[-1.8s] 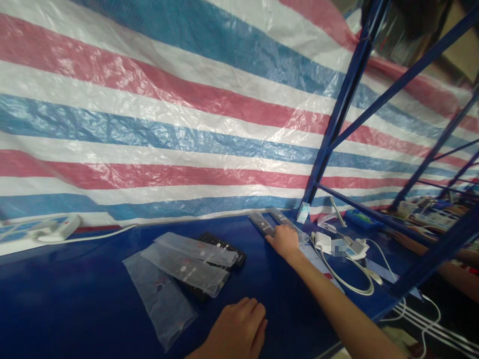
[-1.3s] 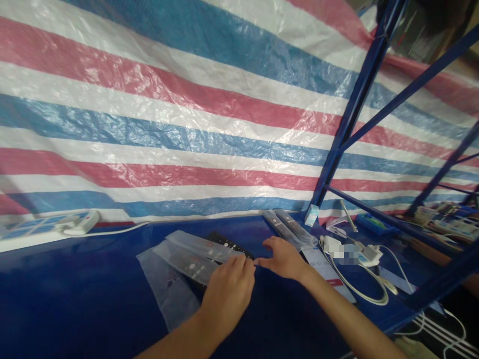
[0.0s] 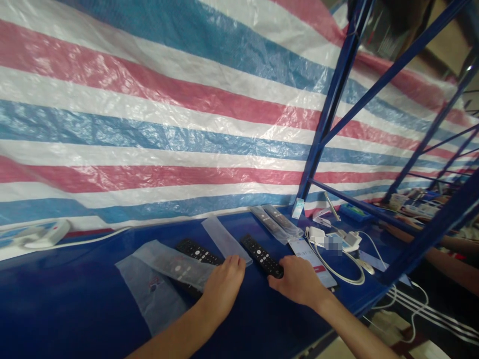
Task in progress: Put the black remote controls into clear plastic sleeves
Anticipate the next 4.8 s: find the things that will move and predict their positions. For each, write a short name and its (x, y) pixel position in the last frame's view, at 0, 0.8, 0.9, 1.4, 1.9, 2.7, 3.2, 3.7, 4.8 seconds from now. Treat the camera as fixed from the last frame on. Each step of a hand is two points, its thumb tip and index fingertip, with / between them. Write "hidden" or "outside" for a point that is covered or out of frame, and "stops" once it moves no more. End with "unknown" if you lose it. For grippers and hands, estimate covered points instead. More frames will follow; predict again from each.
black remote control: (262, 256) (280, 299) (279, 299) (277, 301) (256, 275) (244, 259) (241, 242) (251, 221) (257, 226)
black remote control: (199, 254) (199, 254) (199, 254) (199, 254) (199, 254) (199, 254) (199, 254) (199, 254) (219, 250)
clear plastic sleeve: (225, 240) (234, 239) (233, 240) (239, 243) (241, 250) (245, 261) (239, 241) (250, 220) (257, 227)
clear plastic sleeve: (174, 265) (174, 265) (174, 265) (174, 265) (174, 265) (174, 265) (161, 265) (164, 267) (177, 258)
left hand: (232, 270)/(241, 269) (238, 273)/(249, 268) (236, 272)/(247, 268) (239, 280)/(253, 276) (246, 284)/(259, 281) (260, 298)/(264, 301) (200, 278)/(207, 272) (208, 283)/(204, 280) (192, 284)/(202, 285)
right hand: (272, 273)/(280, 275) (293, 324)/(300, 326) (293, 323)/(300, 325) (288, 322)/(295, 326) (266, 311)/(271, 291) (274, 279)/(273, 278) (247, 254)/(257, 251) (255, 228)/(261, 226) (228, 266)/(238, 260)

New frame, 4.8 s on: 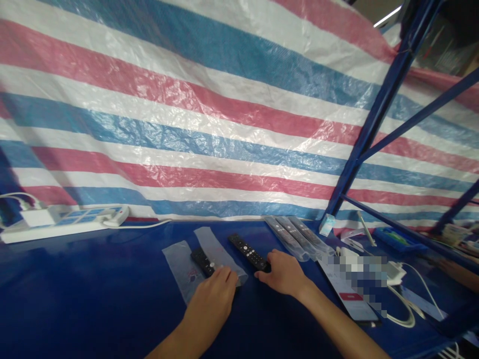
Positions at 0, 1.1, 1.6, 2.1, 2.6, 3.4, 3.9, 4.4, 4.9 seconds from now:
black remote control: (249, 253) hidden hidden (298, 328) (273, 296) (253, 266) (267, 235) (274, 238) (274, 238)
black remote control: (207, 266) (207, 266) (207, 266) (207, 266) (207, 266) (207, 266) (207, 266) (215, 270) (267, 275)
clear plastic sleeve: (218, 253) (245, 253) (241, 253) (253, 254) (250, 256) (251, 266) (266, 234) (275, 239) (275, 239)
clear plastic sleeve with red mark: (185, 271) (185, 271) (185, 271) (185, 271) (185, 271) (185, 271) (191, 281) (189, 281) (223, 268)
left hand: (227, 281)/(234, 285) (257, 281)/(262, 287) (257, 282)/(262, 285) (260, 294)/(271, 294) (266, 296)/(274, 300) (224, 318)/(227, 311) (215, 322)/(219, 312) (204, 311)/(207, 321) (217, 304)/(230, 304)

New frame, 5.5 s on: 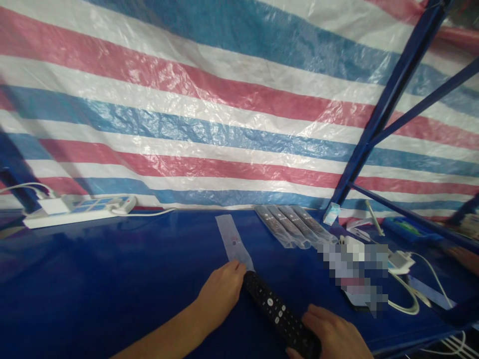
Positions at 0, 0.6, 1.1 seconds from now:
black remote control: (261, 273) (255, 287) (237, 258)
left hand: (239, 271)/(243, 278) (239, 279)/(250, 281) (243, 278)/(249, 287)

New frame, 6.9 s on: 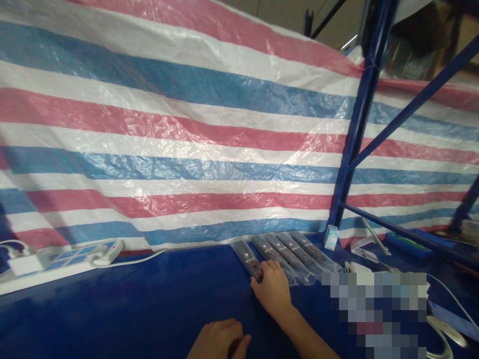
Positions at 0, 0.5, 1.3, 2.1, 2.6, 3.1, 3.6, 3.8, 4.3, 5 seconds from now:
black remote control: (269, 252) (269, 252) (269, 252) (269, 252) (269, 252) (269, 252) (269, 252) (269, 252) (270, 256) (256, 281)
black remote control: (250, 260) (231, 290) (217, 306) (227, 307) (242, 311) (245, 317) (238, 314) (216, 311) (210, 318) (210, 318)
clear plastic sleeve: (270, 253) (270, 253) (270, 253) (270, 253) (270, 253) (270, 253) (270, 253) (270, 253) (270, 256) (254, 281)
clear plastic sleeve with red mark: (249, 259) (229, 288) (220, 313) (226, 310) (240, 313) (229, 317) outside (178, 355) (187, 339) (188, 345)
right hand: (258, 276)/(258, 276) (242, 314)/(246, 307) (234, 315)/(240, 318) (272, 317)/(276, 330) outside/(261, 326) (255, 351)/(260, 336) (251, 338)/(260, 335) (222, 339)/(236, 329) (273, 265)/(278, 261) (265, 300)/(272, 295)

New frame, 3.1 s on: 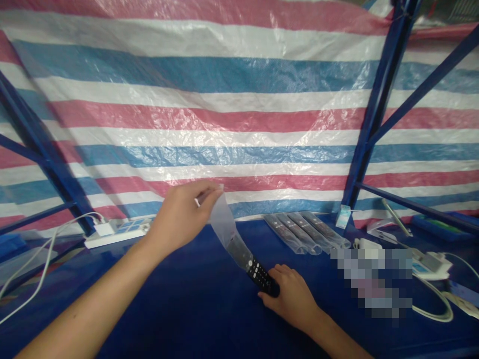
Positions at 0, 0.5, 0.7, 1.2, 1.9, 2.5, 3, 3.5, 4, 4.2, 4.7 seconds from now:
black remote control: (284, 232) (284, 232) (284, 232) (278, 229) (265, 248) (265, 260) (265, 260) (270, 252) (275, 261) (276, 268) (255, 257)
black remote control: (255, 270) (250, 268) (233, 265) (229, 269) stops
clear plastic sleeve: (284, 233) (284, 233) (284, 233) (278, 229) (263, 247) (269, 267) (268, 264) (270, 251) (264, 231) (251, 218) (223, 256)
clear plastic sleeve with red mark: (230, 233) (198, 290) (206, 285) (211, 278) (215, 284) stops
left hand: (221, 189)/(218, 196) (191, 237)/(188, 243) (201, 242)/(199, 249) (197, 241)/(198, 245) (204, 232)/(205, 231) (249, 235)/(245, 235) (244, 233)/(244, 236) (256, 210)/(256, 215) (257, 191)/(257, 196) (240, 177)/(240, 184) (201, 227)/(199, 232)
right hand: (263, 293)/(268, 285) (260, 285)/(268, 284) (238, 283)/(249, 279) (280, 236)/(286, 233) (272, 261)/(279, 258) (290, 263)/(291, 271) (290, 264)/(293, 278) (296, 262)/(295, 274) (283, 290)/(287, 274) (282, 288)/(286, 286) (264, 271)/(271, 272)

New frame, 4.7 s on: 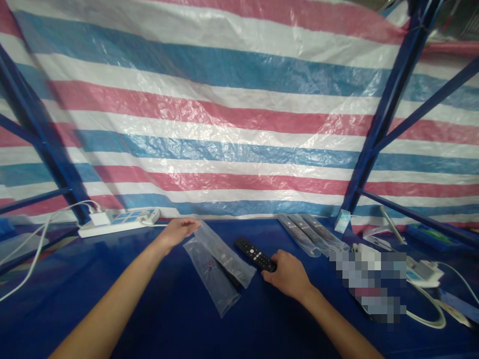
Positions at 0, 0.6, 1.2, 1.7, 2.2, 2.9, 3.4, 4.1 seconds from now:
black remote control: (298, 234) (292, 230) (281, 249) (284, 254) (285, 250) (298, 247) (301, 252) (270, 244)
clear plastic sleeve: (299, 235) (291, 230) (280, 247) (286, 256) (286, 249) (298, 244) (295, 224) (243, 241)
left hand: (203, 222)/(200, 227) (198, 232)/(196, 231) (228, 225)/(228, 226) (268, 230)/(265, 227) (267, 230)/(264, 227) (280, 204)/(280, 209) (281, 182)/(280, 189) (221, 217)/(218, 225)
right hand: (264, 270)/(271, 272) (300, 242)/(300, 243) (294, 268)/(291, 275) (306, 261)/(305, 271) (307, 261)/(307, 274) (321, 269)/(319, 273) (302, 273)/(303, 271) (277, 252)/(282, 250)

